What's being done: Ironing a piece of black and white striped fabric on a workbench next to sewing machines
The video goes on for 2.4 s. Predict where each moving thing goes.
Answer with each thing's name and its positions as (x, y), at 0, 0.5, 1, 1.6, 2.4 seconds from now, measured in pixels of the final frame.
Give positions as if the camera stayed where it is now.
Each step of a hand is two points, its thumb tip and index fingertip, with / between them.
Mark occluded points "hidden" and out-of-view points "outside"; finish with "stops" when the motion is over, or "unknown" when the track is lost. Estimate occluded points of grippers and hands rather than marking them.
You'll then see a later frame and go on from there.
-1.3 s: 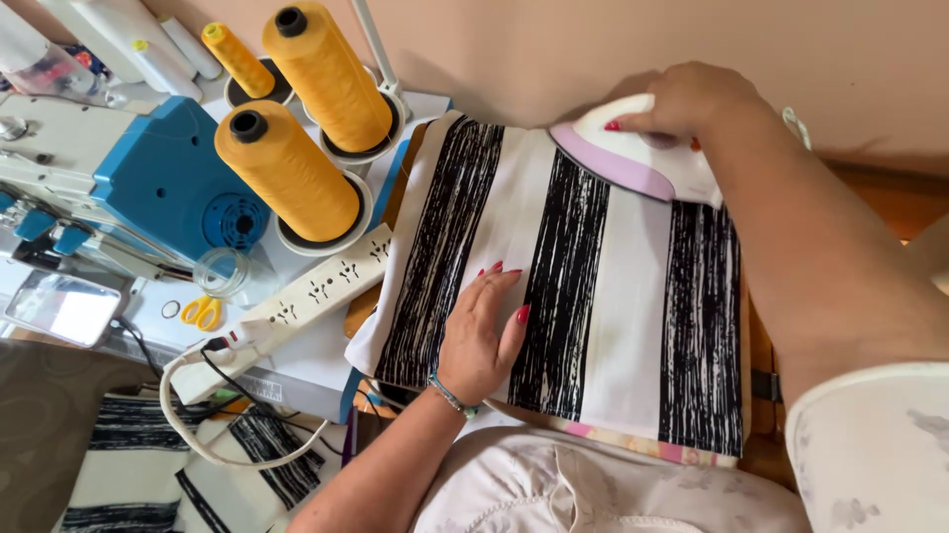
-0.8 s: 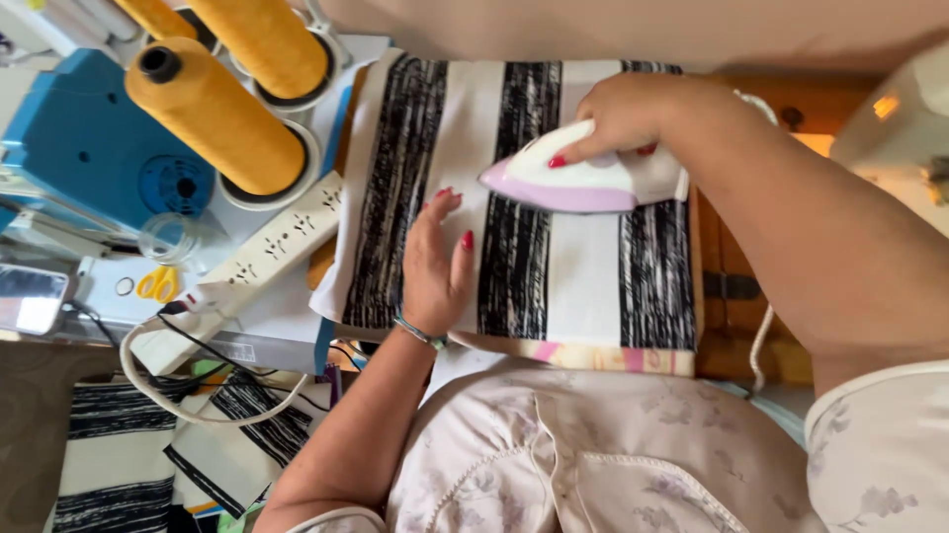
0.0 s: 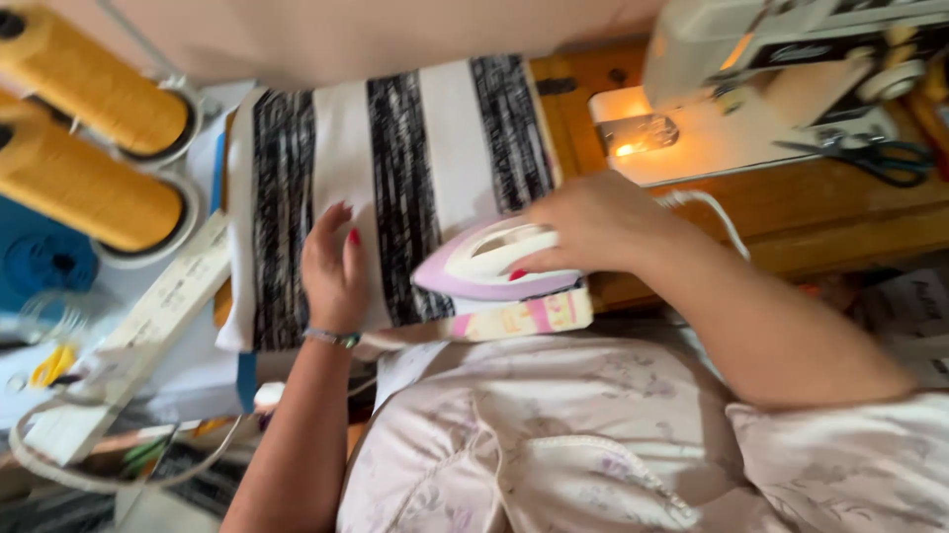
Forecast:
white and purple iron: (497, 262) (904, 172) (837, 199) stops
black and white striped fabric: (393, 200) (393, 200) (393, 200) (393, 200) (402, 183)
left hand: (352, 235)/(340, 208) (372, 254)/(361, 222) (384, 330)/(385, 297) (318, 321)/(325, 286) (220, 291)/(234, 251)
right hand: (522, 268)/(546, 236) (911, 203)/(908, 207) (828, 266)/(843, 261) (587, 286)/(555, 267) (603, 217)/(571, 198)

